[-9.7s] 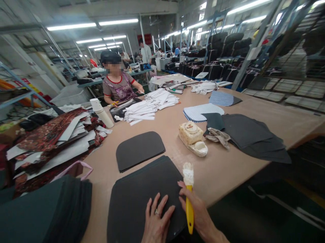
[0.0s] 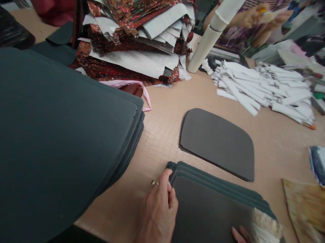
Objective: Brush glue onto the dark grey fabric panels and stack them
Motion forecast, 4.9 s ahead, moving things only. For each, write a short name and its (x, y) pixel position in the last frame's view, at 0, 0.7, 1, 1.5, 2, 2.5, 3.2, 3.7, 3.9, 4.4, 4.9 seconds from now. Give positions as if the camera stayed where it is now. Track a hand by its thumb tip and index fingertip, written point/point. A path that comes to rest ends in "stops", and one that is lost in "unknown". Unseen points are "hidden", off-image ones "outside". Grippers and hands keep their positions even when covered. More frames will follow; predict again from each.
yellow-handled glue brush: hidden outside (213, 204) (274, 238) (266, 238) (267, 238) outside outside outside outside outside
dark grey fabric panel: (213, 219) (215, 228) (223, 233) (216, 230) (215, 235) stops
left hand: (165, 189)/(172, 170) (171, 193)/(193, 177) (172, 191)/(190, 171) (172, 186)/(197, 173) (243, 229)/(242, 200) (208, 212)/(196, 179) (211, 227)/(215, 201) outside outside/(238, 242) outside outside

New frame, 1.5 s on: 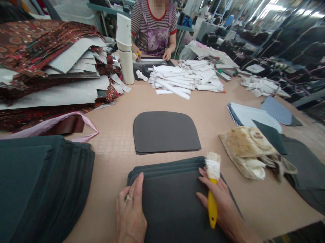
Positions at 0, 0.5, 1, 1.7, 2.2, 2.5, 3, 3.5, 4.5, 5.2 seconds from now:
yellow-handled glue brush: (213, 188) (215, 190) (216, 189) (222, 195) (222, 194) (218, 209) (223, 195) (222, 200) hidden (204, 197)
dark green fabric panel: (18, 189) (18, 189) (18, 189) (18, 189) (18, 189) (18, 189) (18, 189) (18, 189) outside hidden
left hand: (131, 199)/(142, 175) (182, 199)/(178, 176) (164, 201)/(149, 179) (172, 211)/(168, 188) (204, 240)/(197, 209) (196, 240)/(190, 209) outside/(218, 228) outside/(180, 231) outside unknown
right hand: (200, 191)/(199, 180) (199, 194)/(200, 184) (200, 193)/(201, 184) (210, 198)/(208, 190) (211, 201)/(209, 193) (208, 220)/(204, 210) (214, 202)/(211, 197) (214, 207)/(208, 198) unknown

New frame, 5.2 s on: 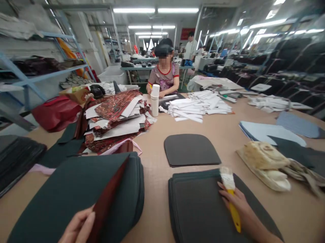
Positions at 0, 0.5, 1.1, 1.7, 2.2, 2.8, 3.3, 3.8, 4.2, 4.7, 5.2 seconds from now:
yellow-handled glue brush: (232, 197) (247, 199) (264, 202) (265, 200) (274, 205) (227, 146) (177, 149) (174, 141) (178, 124) (177, 126) (185, 126)
dark green fabric panel: hidden hidden (206, 218) (205, 214) (208, 214) (212, 187) stops
right hand: (224, 199)/(219, 193) (235, 197)/(232, 194) (251, 206)/(249, 196) (257, 207)/(249, 197) (261, 209)/(256, 200) (221, 142)/(213, 143) (174, 151)/(173, 152) (170, 141)/(171, 143) (173, 124)/(173, 126) (174, 127)/(173, 128) (184, 128)/(182, 128)

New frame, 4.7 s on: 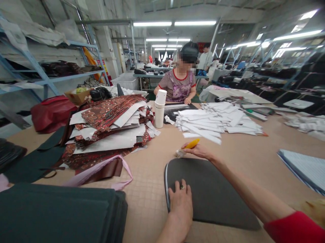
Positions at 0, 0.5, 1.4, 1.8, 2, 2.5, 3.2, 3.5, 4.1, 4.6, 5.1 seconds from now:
yellow-handled glue brush: (187, 148) (198, 150) (242, 157) (260, 168) (250, 165) (304, 228) (199, 203) (197, 205) (278, 216) (318, 220) outside
left hand: (187, 197)/(190, 187) (186, 198)/(190, 186) (182, 202)/(189, 184) (182, 200)/(189, 184) (182, 199)/(190, 184) (184, 198)/(190, 184) (172, 195)/(179, 181) (173, 196)/(179, 182) (169, 197)/(180, 181) (210, 216)/(214, 195) (203, 213)/(213, 204)
right hand: (183, 150)/(181, 149) (197, 153)/(193, 151) (238, 156)/(233, 155) (250, 162)/(246, 163) (244, 161)/(241, 162) (286, 220)/(282, 221) (189, 202)/(191, 208) (188, 205)/(189, 210) (268, 213)/(283, 231) (300, 212)/(308, 223) outside

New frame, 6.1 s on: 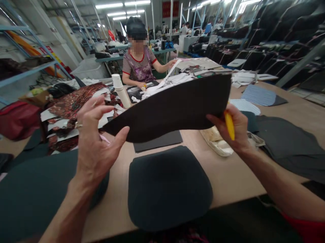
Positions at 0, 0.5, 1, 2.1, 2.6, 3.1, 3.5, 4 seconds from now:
yellow-handled glue brush: (228, 120) (235, 143) (242, 169) (211, 174) (209, 174) stops
dark grey fabric panel: (170, 109) (170, 138) (170, 168) (165, 185) stops
left hand: (127, 130)/(118, 113) (165, 201)/(167, 186) (91, 202)/(126, 175) (137, 192)/(119, 174) (138, 193)/(120, 174) (138, 192)/(128, 174) (138, 191)/(136, 178) (138, 189)/(136, 177)

